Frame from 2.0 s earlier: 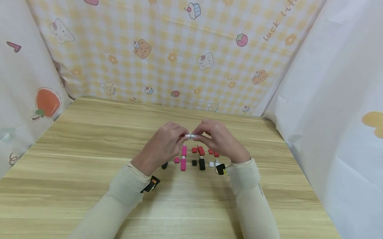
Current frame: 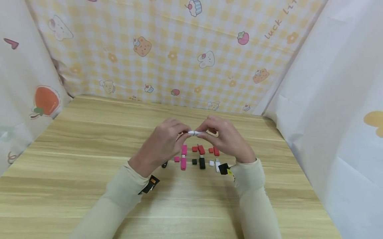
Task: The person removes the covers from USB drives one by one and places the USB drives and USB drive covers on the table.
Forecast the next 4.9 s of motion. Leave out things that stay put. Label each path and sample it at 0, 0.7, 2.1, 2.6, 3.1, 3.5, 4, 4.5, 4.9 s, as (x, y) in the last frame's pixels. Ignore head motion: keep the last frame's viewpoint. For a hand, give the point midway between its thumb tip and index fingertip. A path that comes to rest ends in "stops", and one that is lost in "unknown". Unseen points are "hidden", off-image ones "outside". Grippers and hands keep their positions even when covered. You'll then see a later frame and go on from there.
white USB drive: (198, 133) (195, 134) hidden (220, 123) (204, 126) (190, 127) (179, 124) (169, 140) (168, 143)
white USB drive cap: (191, 133) (188, 134) hidden (161, 118) (164, 121) (165, 122) (162, 124) (159, 127) (156, 128)

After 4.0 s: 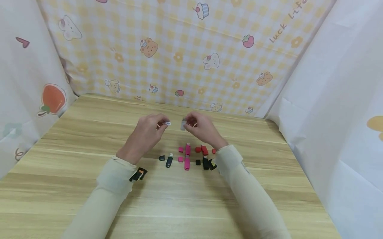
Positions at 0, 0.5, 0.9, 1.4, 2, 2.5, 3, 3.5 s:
white USB drive: (184, 125) (173, 140) (172, 143) (172, 145) stops
white USB drive cap: (168, 123) (165, 126) (162, 128) (162, 129) (164, 133) (165, 139) (165, 141) hidden
left hand: (166, 125) (162, 128) (159, 128) (159, 131) (162, 135) (163, 141) (161, 143) (160, 148)
right hand: (182, 125) (172, 139) (171, 143) (172, 147) (172, 148) (173, 146) (184, 136) (197, 140)

